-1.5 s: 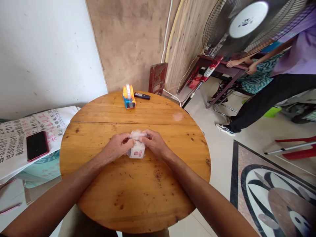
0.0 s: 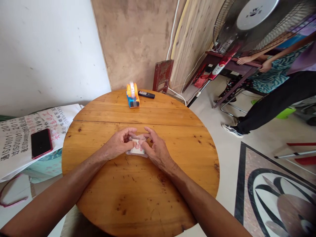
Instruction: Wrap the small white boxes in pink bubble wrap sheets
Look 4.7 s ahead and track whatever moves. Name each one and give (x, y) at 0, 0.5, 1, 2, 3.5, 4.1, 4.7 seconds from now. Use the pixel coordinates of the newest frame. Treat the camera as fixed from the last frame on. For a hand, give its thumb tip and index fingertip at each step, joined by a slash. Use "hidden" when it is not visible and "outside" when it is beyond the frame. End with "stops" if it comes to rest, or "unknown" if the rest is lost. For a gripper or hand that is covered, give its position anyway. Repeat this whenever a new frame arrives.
left hand: (138, 144)/(138, 132) (138, 144)/(139, 131) (138, 140)/(138, 130) (139, 140)/(139, 135) (139, 140)/(138, 138) (133, 143)/(141, 139) (130, 139)/(136, 131)
right hand: (141, 141)/(143, 127) (143, 134)/(139, 136) (141, 137)/(137, 138) (143, 137)/(138, 139) (141, 150)/(137, 132) (140, 149)/(137, 133) (143, 147)/(140, 129)

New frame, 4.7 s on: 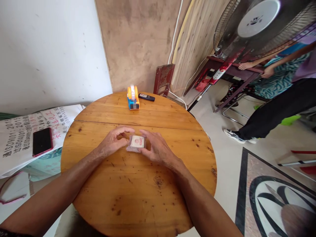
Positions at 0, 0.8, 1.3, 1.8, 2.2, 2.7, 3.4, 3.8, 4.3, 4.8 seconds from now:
left hand: (128, 141)/(134, 133) (135, 146)/(137, 127) (132, 147)/(137, 130) (133, 147)/(136, 128) (135, 148)/(138, 130) (130, 144)/(136, 130) (128, 138)/(131, 131) (129, 136)/(130, 132) (133, 143)/(136, 135) (133, 144)/(136, 137)
right hand: (141, 148)/(138, 131) (141, 148)/(139, 129) (143, 145)/(142, 138) (141, 152)/(138, 133) (141, 150)/(137, 135) (142, 148)/(139, 134) (150, 137)/(148, 139) (150, 137)/(150, 139) (144, 144)/(143, 144) (143, 145)/(140, 145)

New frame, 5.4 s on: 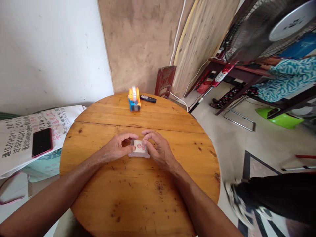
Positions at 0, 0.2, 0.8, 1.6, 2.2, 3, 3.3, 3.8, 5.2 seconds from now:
small white box with red logo: (139, 147) (140, 147) (142, 153) (141, 161) (141, 147) stops
pink bubble wrap sheet: (139, 148) (139, 148) (143, 149) (147, 150) (137, 152) (144, 138) (144, 138) (142, 137) (138, 151)
left hand: (135, 147)/(139, 139) (136, 146)/(137, 137) (141, 156)/(141, 131) (140, 161)/(144, 151) (136, 144)/(139, 139) (134, 136)/(131, 127) (138, 144)/(135, 129) (118, 130)/(120, 122) (132, 153)/(136, 129)
right hand: (145, 140)/(144, 143) (146, 139)/(145, 141) (153, 133)/(152, 138) (163, 123)/(162, 127) (162, 126)/(163, 131) (157, 130)/(157, 132) (157, 130)/(156, 130) (160, 134)/(161, 125) (159, 135)/(156, 135)

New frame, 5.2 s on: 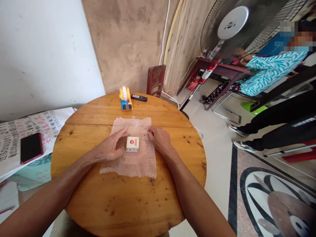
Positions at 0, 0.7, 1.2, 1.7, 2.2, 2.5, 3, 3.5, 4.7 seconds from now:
small white box with red logo: (132, 144) (132, 144) (132, 144) (132, 144) (143, 138) (171, 128) (174, 130) stops
left hand: (124, 150)/(128, 127) (127, 154)/(131, 132) (127, 155)/(132, 134) (129, 156)/(132, 131) (129, 157)/(132, 131) (129, 158)/(133, 132) (130, 158)/(133, 132) (127, 148)/(127, 130) (125, 149)/(126, 131)
right hand: (150, 132)/(148, 132) (149, 132)/(149, 131) (147, 132)/(147, 130) (148, 131)/(147, 128) (145, 143)/(140, 131) (171, 133)/(171, 124) (140, 138)/(135, 131) (139, 137)/(139, 129) (146, 134)/(143, 130)

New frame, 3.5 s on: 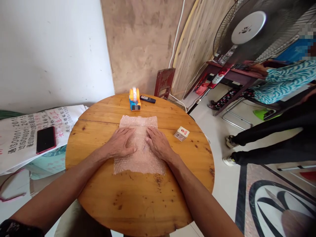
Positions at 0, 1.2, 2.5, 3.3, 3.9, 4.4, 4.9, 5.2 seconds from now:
small white box with red logo: (181, 134) (181, 134) (181, 134) (181, 134) (175, 129) (167, 125) (141, 140) (140, 140)
left hand: (135, 148)/(135, 130) (132, 148)/(134, 131) (127, 147)/(132, 130) (129, 147)/(136, 136) (137, 163)/(145, 147) (135, 155)/(144, 140) (127, 145)/(136, 128) (126, 146)/(136, 129)
right hand: (147, 138)/(146, 130) (154, 135)/(150, 131) (154, 137)/(151, 133) (157, 136)/(152, 134) (168, 132)/(166, 124) (165, 132)/(165, 122) (145, 148)/(141, 131) (144, 147)/(140, 133)

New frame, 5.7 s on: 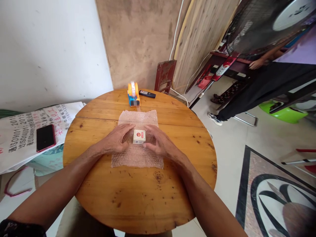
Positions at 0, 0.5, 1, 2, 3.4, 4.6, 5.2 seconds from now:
pink bubble wrap sheet: (138, 139) (138, 139) (138, 139) (137, 136) (140, 131) (133, 129) (140, 129)
left hand: (125, 142)/(136, 126) (129, 137)/(135, 129) (130, 138)/(136, 132) (133, 152)/(138, 138) (136, 137)/(135, 132) (126, 139)/(118, 133) (137, 136)/(135, 137)
right hand: (145, 144)/(143, 127) (149, 161)/(149, 165) (148, 160)/(148, 164) (149, 153)/(149, 157) (148, 140)/(143, 136) (139, 141)/(135, 138) (139, 142)/(136, 135)

